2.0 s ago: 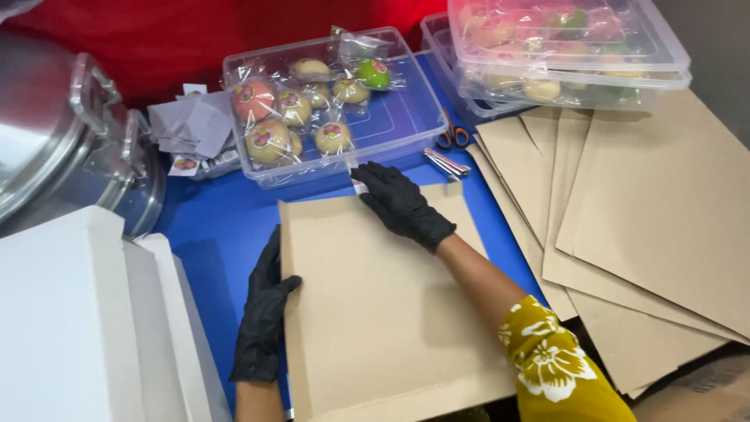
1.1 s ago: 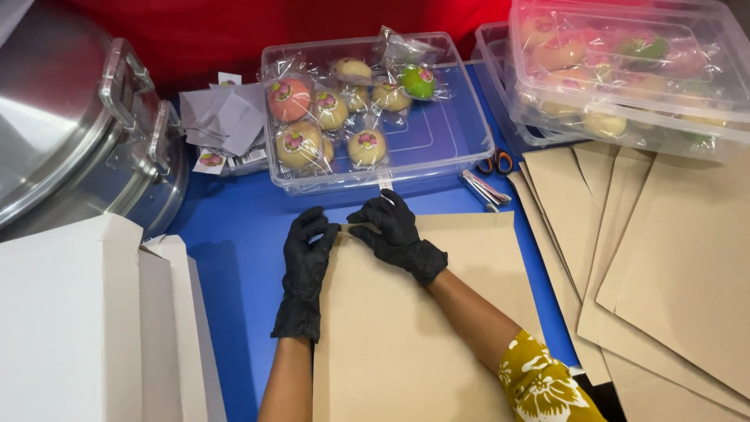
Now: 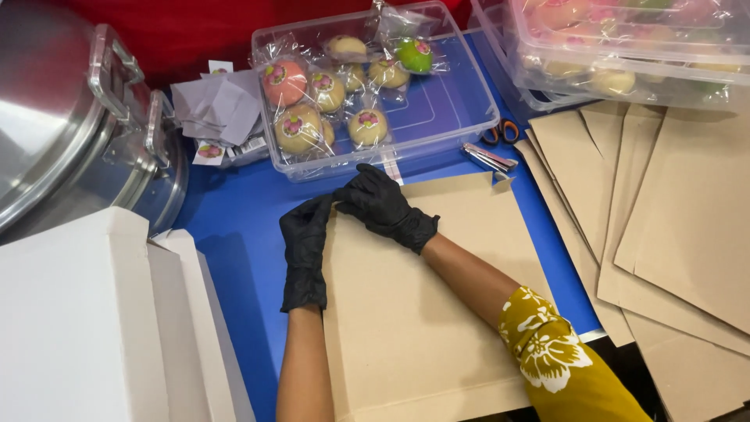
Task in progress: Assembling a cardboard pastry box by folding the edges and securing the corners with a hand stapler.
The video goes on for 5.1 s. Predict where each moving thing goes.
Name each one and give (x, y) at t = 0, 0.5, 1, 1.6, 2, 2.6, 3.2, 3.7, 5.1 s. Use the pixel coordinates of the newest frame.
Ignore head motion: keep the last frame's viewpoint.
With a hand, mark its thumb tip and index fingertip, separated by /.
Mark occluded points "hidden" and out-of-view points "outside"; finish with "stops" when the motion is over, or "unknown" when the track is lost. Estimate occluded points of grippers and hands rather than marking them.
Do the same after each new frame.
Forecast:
brown cardboard box blank: (431, 299) (438, 299) (444, 304) (445, 301) (453, 296) stops
small metal hand stapler: (489, 158) (489, 158) (480, 154) (359, 208) (362, 201) (359, 209) (351, 200) (340, 197) (340, 196)
left hand: (334, 198)/(326, 197) (335, 202)/(327, 195) (340, 210)/(331, 203) (336, 204)/(328, 198) (330, 211)/(326, 204) (329, 210)/(321, 203) (326, 210)/(321, 203) (322, 214)/(306, 193) (323, 213)/(245, 190)
right hand: (333, 202)/(334, 192) (351, 231)/(350, 225) (472, 164)/(489, 157) (349, 213)/(348, 204) (351, 206)/(349, 194) (346, 213)/(343, 202) (336, 212)/(337, 183) (331, 211)/(329, 187) (324, 209)/(328, 183)

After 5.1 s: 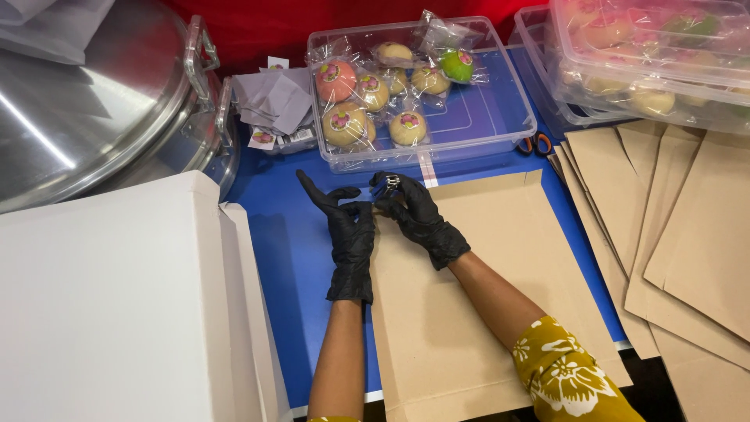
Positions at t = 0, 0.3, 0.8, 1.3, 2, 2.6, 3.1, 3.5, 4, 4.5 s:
small metal hand stapler: (387, 188) (387, 189) (383, 187) (378, 189) (369, 198) (370, 197) (372, 194) (373, 194) (375, 188) (457, 152)
left hand: (367, 204)/(301, 174) (366, 205)/(302, 174) (366, 205)/(302, 173) (378, 218)/(349, 167) (379, 212)/(355, 175) (377, 207)/(359, 193) (360, 213)/(345, 189) (360, 212)/(352, 187) (360, 212)/(353, 188) (369, 212)/(363, 183)
right hand: (370, 200)/(375, 176) (372, 201)/(375, 175) (371, 199)/(372, 177) (383, 202)/(386, 182) (369, 208)/(368, 187) (365, 207)/(367, 185) (368, 208)/(364, 193) (368, 211)/(365, 189) (366, 205)/(368, 188) (443, 160)/(452, 138)

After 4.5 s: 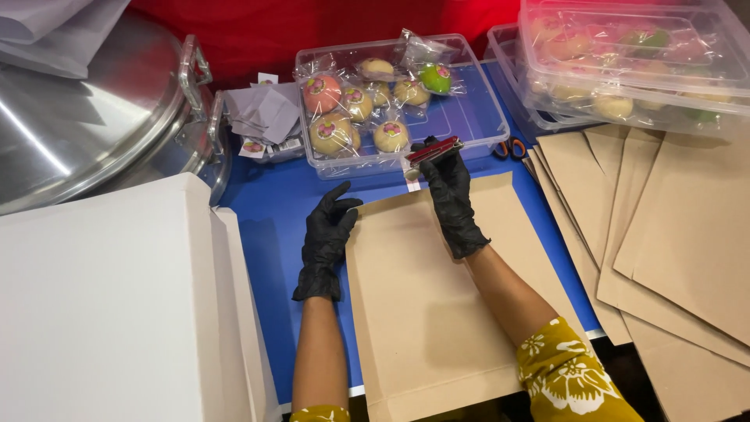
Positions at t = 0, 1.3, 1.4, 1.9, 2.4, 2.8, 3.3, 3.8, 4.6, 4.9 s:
brown cardboard box blank: (459, 293) (433, 307) (435, 305) (434, 307) (431, 308) stops
small metal hand stapler: (434, 151) (487, 171) (478, 179) (481, 180) (482, 178) (508, 159) (482, 178) (488, 175) (476, 176) (475, 175)
left hand: (354, 211)/(348, 184) (437, 187)/(441, 177) (441, 188)/(444, 178) (464, 185)/(458, 173) (461, 192)/(451, 160) (459, 194)/(455, 159) (456, 198)/(456, 163) (452, 200)/(461, 175) (453, 199)/(454, 177) (451, 201)/(454, 177)
right hand: (421, 159)/(428, 139) (473, 179)/(476, 164) (462, 191)/(468, 174) (475, 183)/(471, 166) (470, 182)/(465, 166) (497, 162)/(499, 152) (471, 189)/(471, 172) (482, 183)/(485, 166) (471, 183)/(470, 167) (471, 185)/(468, 168)

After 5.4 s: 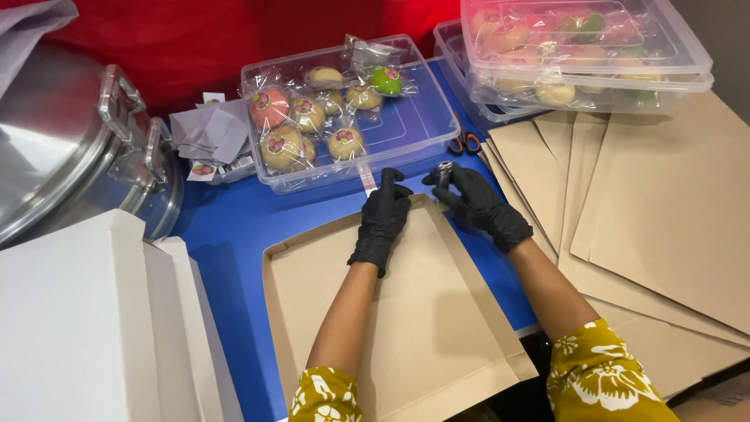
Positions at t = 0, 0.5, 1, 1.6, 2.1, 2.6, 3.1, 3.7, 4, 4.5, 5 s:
brown cardboard box blank: (393, 319) (392, 320) (391, 319) (393, 317) (394, 318) (394, 317) (395, 318) (393, 319) (393, 319) (383, 307) (423, 302)
small metal hand stapler: (444, 177) (416, 203) (432, 188) (425, 178) (423, 179) (423, 180) (423, 180) (423, 178) (431, 169) (440, 208) (386, 197)
left hand: (406, 204)/(403, 179) (407, 206)/(403, 181) (405, 200)/(404, 185) (406, 203)/(401, 187) (414, 209)/(406, 177) (423, 199)/(408, 164) (422, 203)/(406, 160) (409, 204)/(409, 166) (407, 204)/(407, 167) (368, 190)/(372, 171) (328, 225)/(306, 187)
right hand: (426, 190)/(433, 186) (414, 219)/(424, 208) (414, 201)/(425, 195) (413, 188)/(412, 179) (411, 191)/(411, 185) (411, 188)/(411, 183) (412, 191)/(413, 179) (411, 190)/(413, 177) (428, 176)/(425, 163) (433, 243)/(436, 208) (397, 205)/(387, 188)

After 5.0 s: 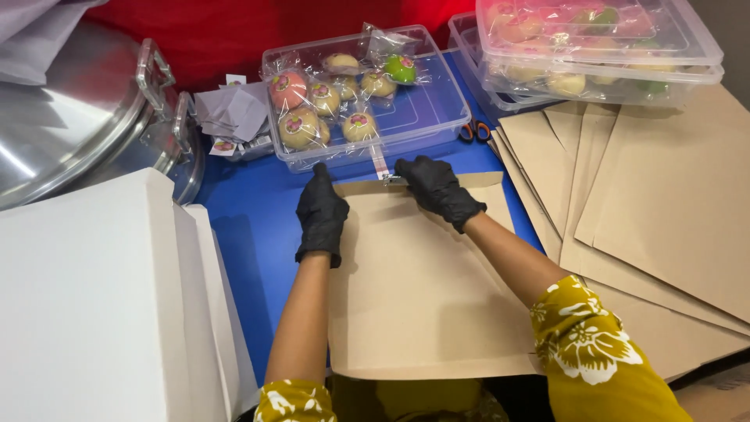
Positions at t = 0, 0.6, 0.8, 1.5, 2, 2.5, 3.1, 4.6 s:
brown cardboard box blank: (428, 281) (416, 289) (415, 296) (382, 289) (384, 301) stops
small metal hand stapler: (396, 179) (389, 193) (397, 191) (440, 172) (443, 179) (439, 188) stops
left hand: (339, 203)/(320, 166) (311, 212)/(300, 204) (326, 220)/(315, 199) (398, 179)/(414, 149) (412, 195)/(420, 168) (419, 199)/(425, 176) (422, 202)/(425, 177) (422, 198)/(423, 195)
right hand: (407, 188)/(398, 170) (398, 195)/(392, 185) (407, 199)/(404, 187) (432, 183)/(433, 167) (436, 186)/(441, 179) (429, 202)/(428, 182) (429, 203)/(434, 187) (427, 203)/(436, 190)

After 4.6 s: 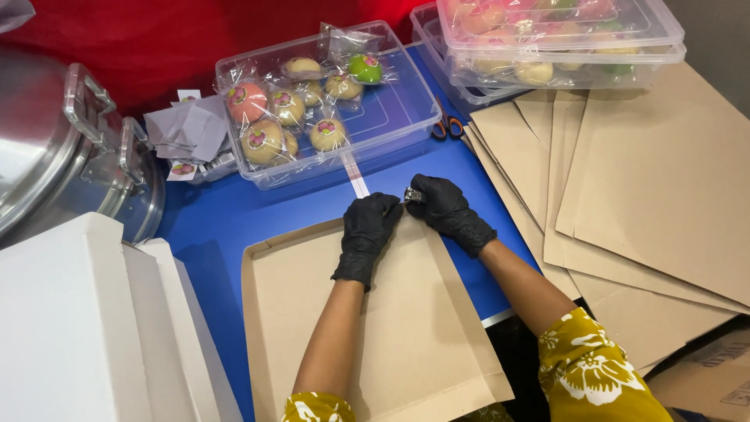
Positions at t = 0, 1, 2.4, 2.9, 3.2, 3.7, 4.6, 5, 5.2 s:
brown cardboard box blank: (369, 319) (368, 318) (369, 322) (369, 321) (368, 321) (367, 322) (371, 321) (357, 310) (356, 310)
small metal hand stapler: (414, 196) (443, 175) (408, 186) (412, 184) (411, 186) (411, 188) (414, 184) (463, 175) (441, 220)
left hand: (401, 205)/(401, 202) (399, 209)/(398, 205) (398, 204)/(392, 195) (421, 204)/(404, 182) (419, 201)/(402, 181) (414, 202)/(406, 185) (398, 210)/(397, 191) (361, 199)/(370, 164) (363, 196)/(367, 165)
right hand: (406, 209)/(414, 195) (445, 165)/(431, 169) (400, 202)/(394, 188) (404, 199)/(403, 192) (398, 201)/(399, 195) (399, 203)/(401, 200) (397, 200)/(397, 186) (449, 166)/(445, 173) (433, 252)/(434, 239)

